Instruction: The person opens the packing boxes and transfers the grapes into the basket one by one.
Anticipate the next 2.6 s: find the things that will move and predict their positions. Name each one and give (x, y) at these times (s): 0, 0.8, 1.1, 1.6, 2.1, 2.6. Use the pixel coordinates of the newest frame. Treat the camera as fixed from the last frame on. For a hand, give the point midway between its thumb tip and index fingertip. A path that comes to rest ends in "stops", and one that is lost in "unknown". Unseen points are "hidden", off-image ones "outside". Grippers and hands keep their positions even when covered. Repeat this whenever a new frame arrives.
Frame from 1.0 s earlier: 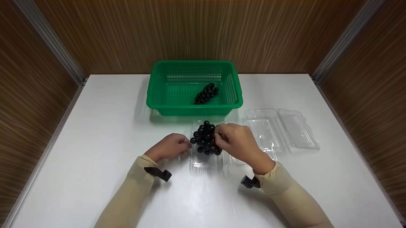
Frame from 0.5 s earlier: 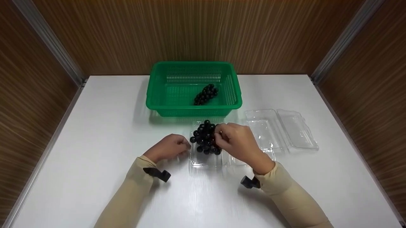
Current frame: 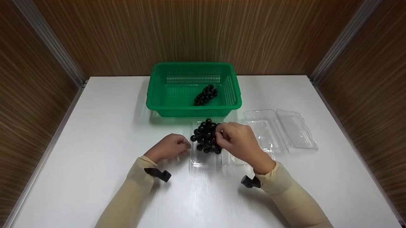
bunch of black grapes: (207, 136) (207, 134) (207, 133) (207, 134) (207, 132) (213, 122)
left hand: (193, 146) (192, 144) (192, 145) (190, 141) (186, 132) (188, 121)
right hand: (223, 132) (224, 130) (225, 129) (223, 130) (224, 128) (230, 116)

